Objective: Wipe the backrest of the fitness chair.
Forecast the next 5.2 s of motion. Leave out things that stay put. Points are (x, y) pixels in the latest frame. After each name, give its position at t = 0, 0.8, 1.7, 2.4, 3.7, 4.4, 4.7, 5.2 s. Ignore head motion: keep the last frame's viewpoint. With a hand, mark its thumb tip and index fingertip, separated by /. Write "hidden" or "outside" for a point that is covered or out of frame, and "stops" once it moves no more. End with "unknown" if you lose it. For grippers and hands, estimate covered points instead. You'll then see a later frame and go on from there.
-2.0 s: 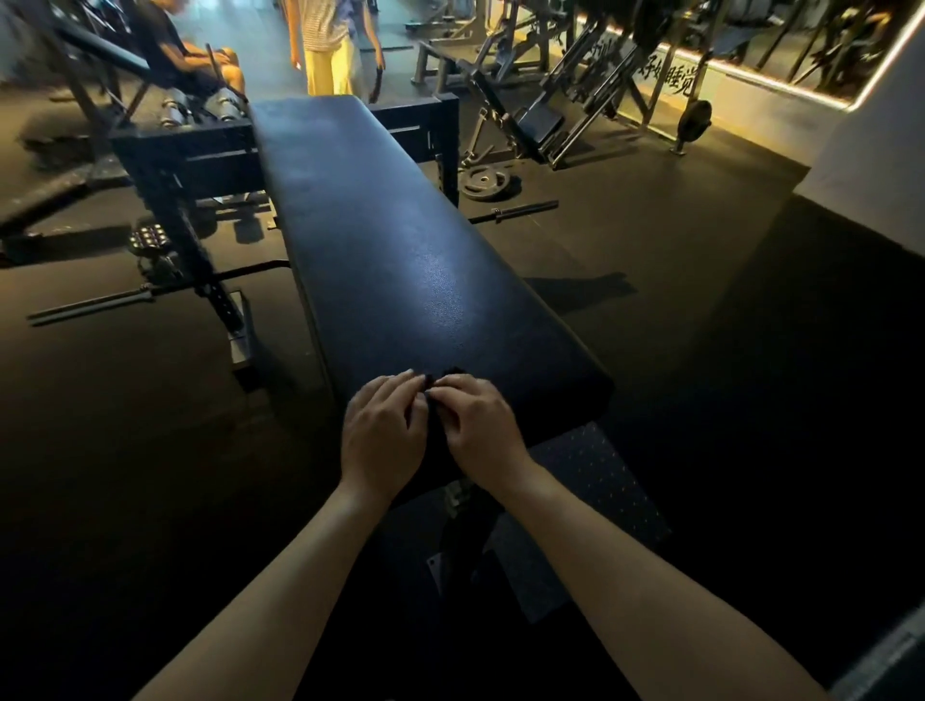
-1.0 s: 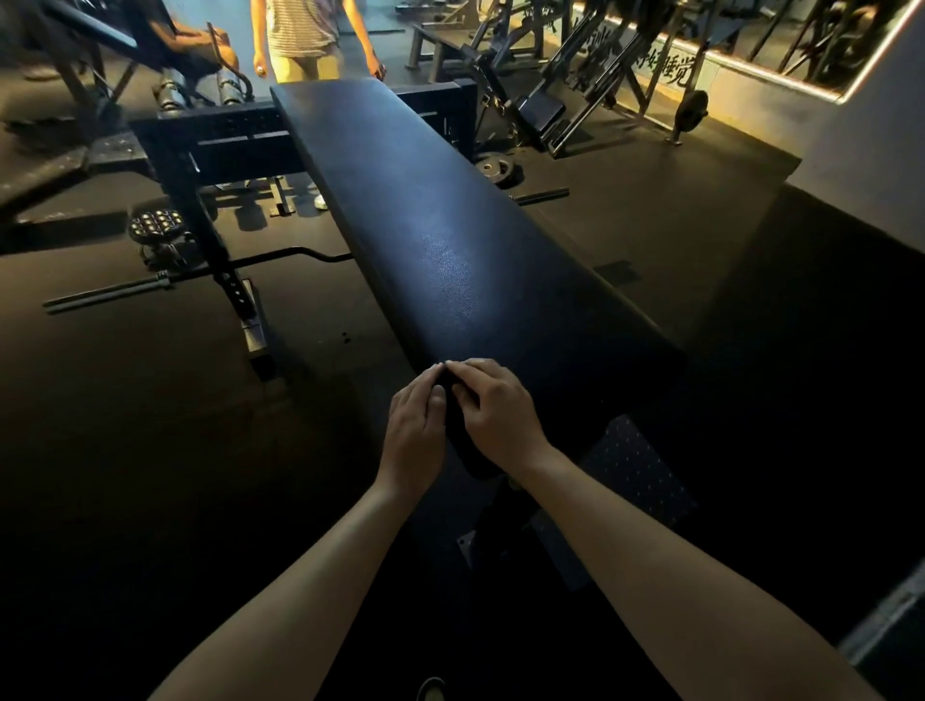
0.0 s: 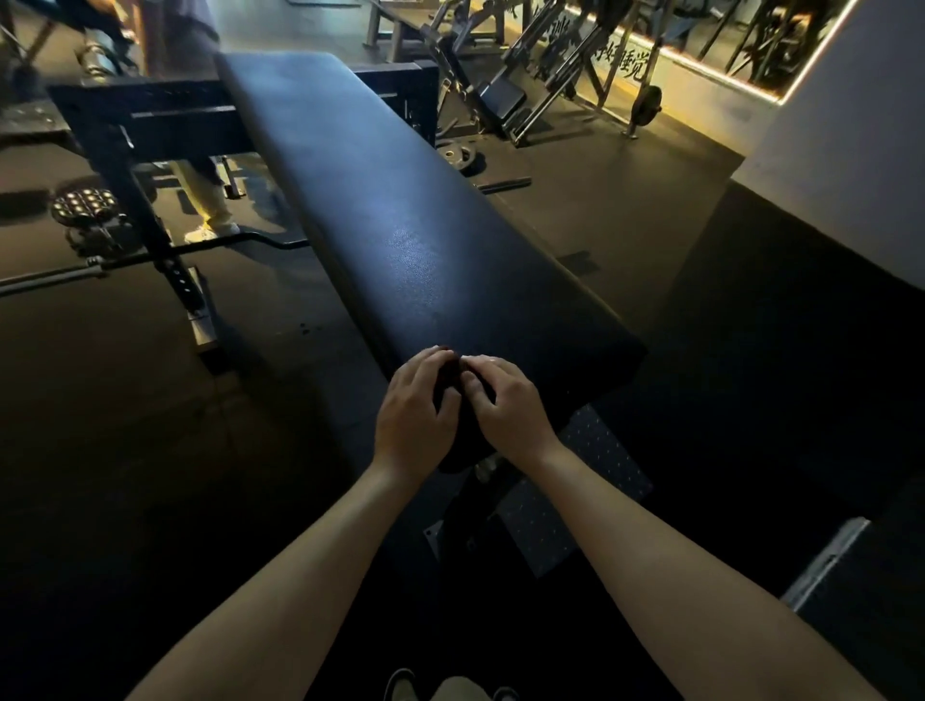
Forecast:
reddish-brown cleaning cloth: (457, 377) (615, 336) (608, 299) (626, 315) (611, 298) (584, 277) (601, 279) (601, 280)
left hand: (447, 387)/(448, 354) (612, 312)/(601, 293) (606, 320)/(586, 312) (603, 320)/(588, 309) (604, 306)/(578, 300) (579, 285)/(559, 281) stops
right hand: (468, 375)/(462, 360) (603, 323)/(588, 323) (609, 309)/(601, 297) (622, 332)/(619, 318) (609, 304)/(596, 287) (581, 282)/(567, 266) (598, 295)/(583, 278) (599, 295)/(584, 281)

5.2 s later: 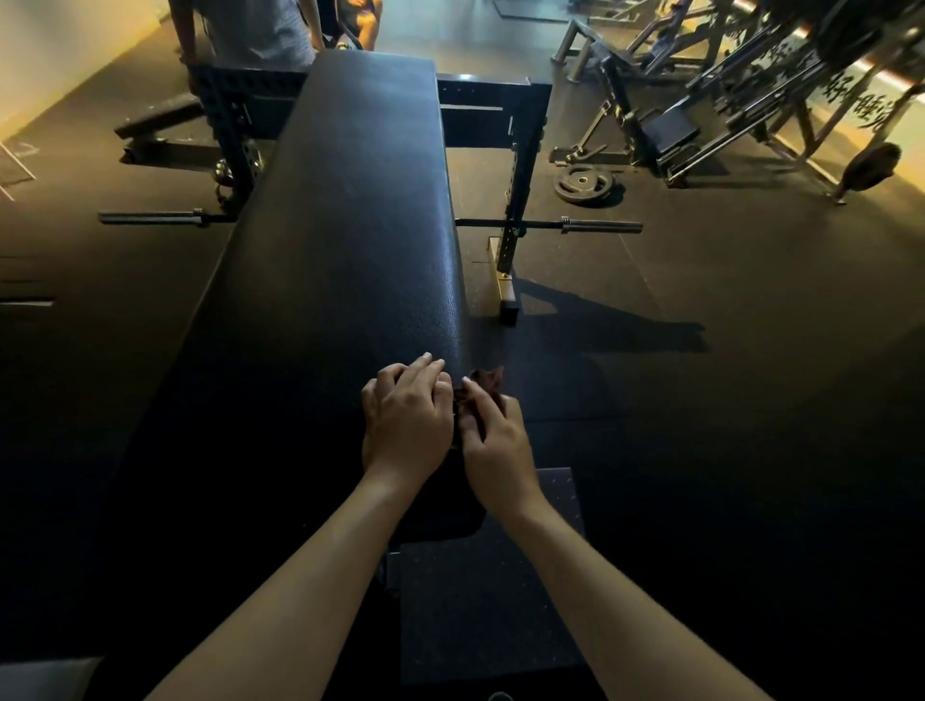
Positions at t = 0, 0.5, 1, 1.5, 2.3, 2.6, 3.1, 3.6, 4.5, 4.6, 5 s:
reddish-brown cleaning cloth: (484, 384) (482, 380) (471, 350) (472, 325) (461, 288) (452, 300) (444, 300) (451, 292) (452, 255) (447, 235) (451, 227)
left hand: (438, 376)/(437, 359) (435, 372)/(436, 357) (440, 370)/(433, 349) (445, 344)/(431, 326) (452, 326)/(436, 317) (445, 327)/(431, 319) (438, 323)/(424, 316) (443, 318)/(431, 309) (446, 285)/(428, 268) (445, 276)/(426, 259) (447, 261)/(424, 242)
right hand: (465, 404)/(463, 377) (464, 398)/(462, 371) (458, 375)/(456, 350) (466, 352)/(457, 333) (456, 303)/(450, 283) (450, 324)/(440, 300) (447, 315)/(438, 296) (451, 305)/(443, 288) (453, 264)/(444, 246) (448, 246)/(440, 227) (452, 241)/(443, 223)

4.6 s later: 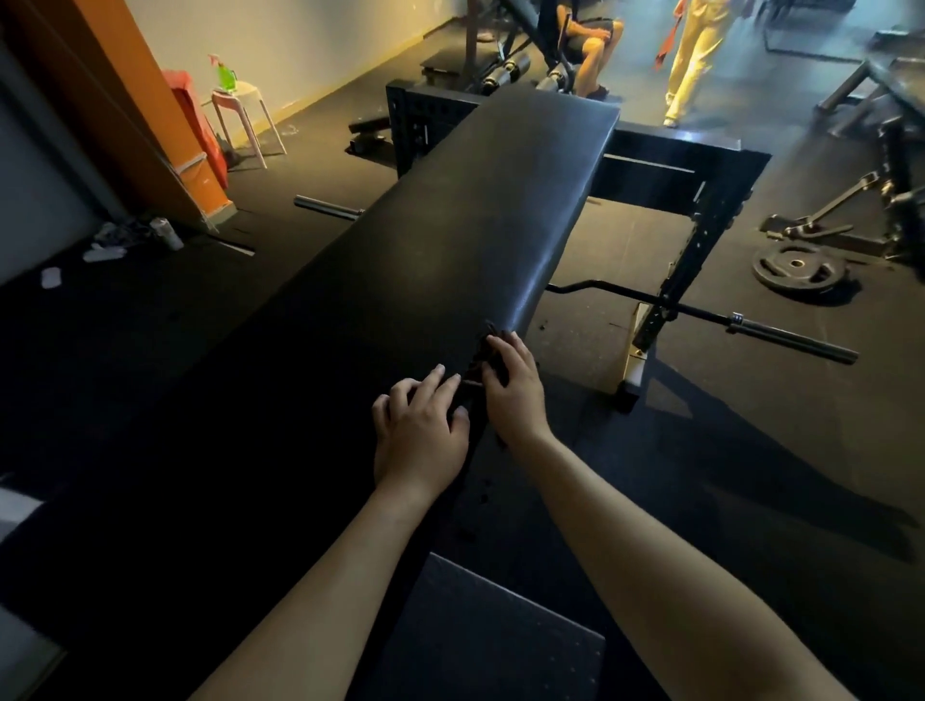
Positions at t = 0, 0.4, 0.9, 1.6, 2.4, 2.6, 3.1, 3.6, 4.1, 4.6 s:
reddish-brown cleaning cloth: (493, 348) (504, 339) (517, 302) (517, 280) (553, 233) (550, 237) (561, 215) (571, 204) (580, 185) (585, 174)
left hand: (459, 406)/(452, 373) (479, 382)/(465, 348) (500, 339)/(484, 314) (501, 334)/(486, 315) (534, 272)/(518, 257) (537, 259)/(523, 244) (549, 237)/(534, 230) (558, 224)/(546, 214) (566, 190)/(556, 190) (570, 181)/(563, 180)
right hand: (487, 364)/(490, 335) (496, 358)/(498, 330) (513, 323)/(510, 299) (516, 293)/(512, 273) (552, 247)/(549, 225) (552, 253)/(546, 229) (564, 221)/(555, 208) (571, 210)/(569, 195) (581, 185)/(582, 174) (581, 172)/(582, 163)

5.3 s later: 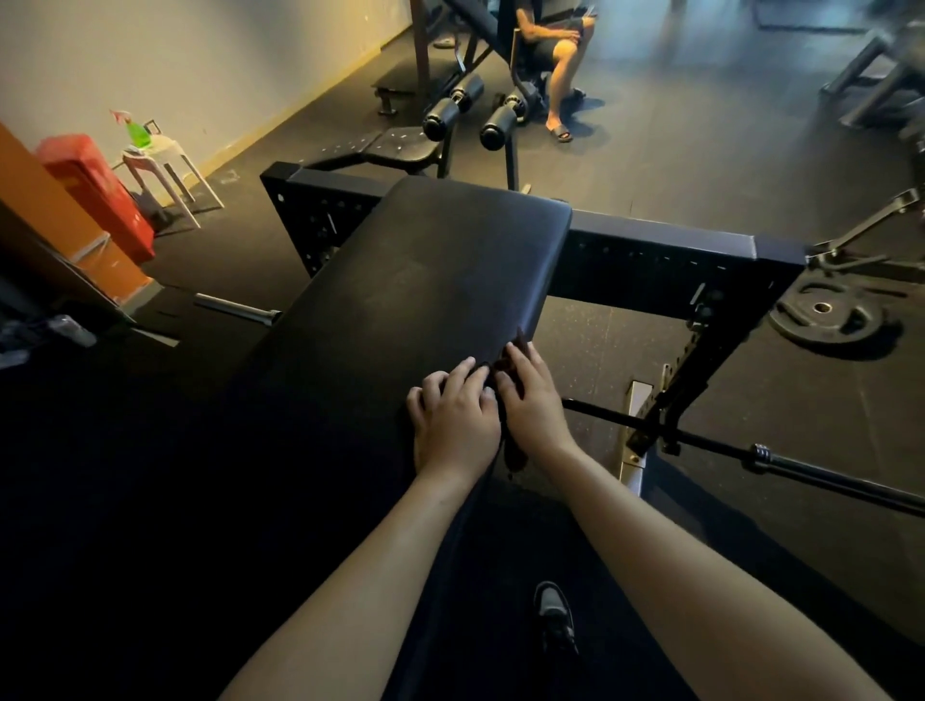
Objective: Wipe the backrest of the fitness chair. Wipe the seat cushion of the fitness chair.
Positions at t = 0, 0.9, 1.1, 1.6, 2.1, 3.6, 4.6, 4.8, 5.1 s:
reddish-brown cleaning cloth: (510, 361) (527, 303) (544, 260) (558, 229) (569, 205) outside outside (872, 158) (756, 128)
left hand: (486, 388)/(482, 367) (507, 331)/(502, 311) (517, 313)/(509, 293) (534, 267)/(529, 253) (553, 231)/(550, 217) outside outside/(923, 164) (860, 145)/(845, 144) (747, 117)/(727, 121)
right hand: (502, 371)/(509, 342) (522, 312)/(524, 290) (540, 263)/(547, 247) (552, 233)/(558, 219) (565, 206)/(569, 196) outside outside (878, 143)/(858, 141) (762, 110)/(745, 111)

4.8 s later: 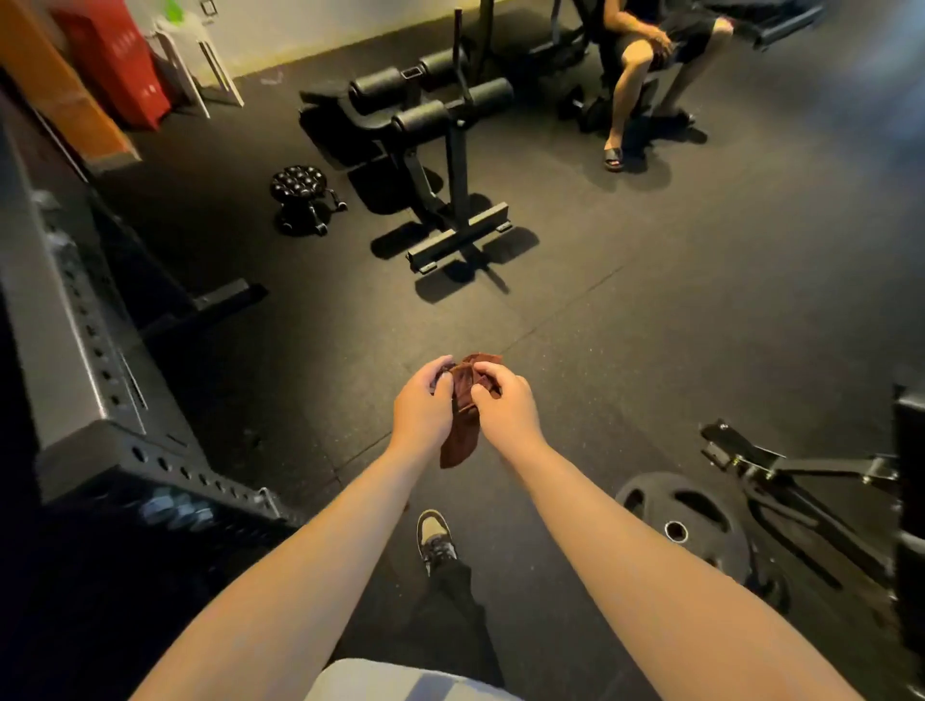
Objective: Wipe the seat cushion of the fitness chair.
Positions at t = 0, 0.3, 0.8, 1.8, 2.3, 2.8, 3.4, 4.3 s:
reddish-brown cleaning cloth: (465, 403) (397, 268) (340, 138) (278, 19) (317, 8) (359, 50) (403, 100) (426, 107)
left hand: (446, 373)/(453, 358) (379, 246)/(377, 238) (328, 120)/(325, 122) (272, 9)/(274, 12) outside/(319, 5) (355, 44)/(363, 48) (391, 96)/(399, 101) (407, 100)/(410, 107)
right hand: (483, 386)/(476, 365) (409, 245)/(407, 237) (347, 122)/(346, 119) (280, 9)/(283, 8) (319, 6)/(320, 6) (360, 51)/(363, 49) (397, 102)/(405, 101) (422, 110)/(428, 108)

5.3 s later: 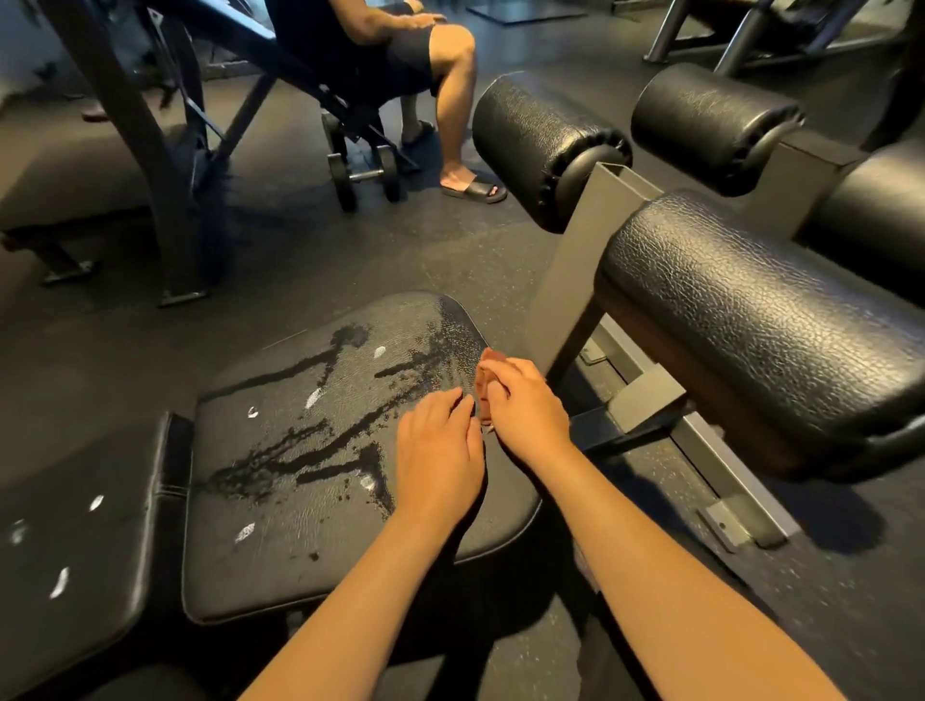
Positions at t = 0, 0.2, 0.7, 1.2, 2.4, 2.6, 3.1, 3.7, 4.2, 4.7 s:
reddish-brown cleaning cloth: (490, 380) (515, 419) (534, 465) (479, 504) (506, 510) (487, 482) (487, 478) (473, 513) (470, 469) (461, 462)
left hand: (472, 421)/(469, 406) (484, 449)/(489, 426) (484, 484)/(486, 453) (423, 534)/(438, 503) (418, 522)/(438, 493) (420, 529)/(431, 491) (382, 542)/(396, 504) (378, 538)/(393, 506) (381, 506)/(404, 492) (389, 521)/(400, 489)
right hand: (497, 378)/(483, 362) (524, 430)/(511, 411) (519, 484)/(508, 456) (446, 552)/(435, 521) (442, 537)/(435, 510) (494, 490)/(490, 462) (475, 491)/(473, 459) (412, 540)/(410, 506) (446, 462)/(437, 429) (461, 448)/(452, 427)

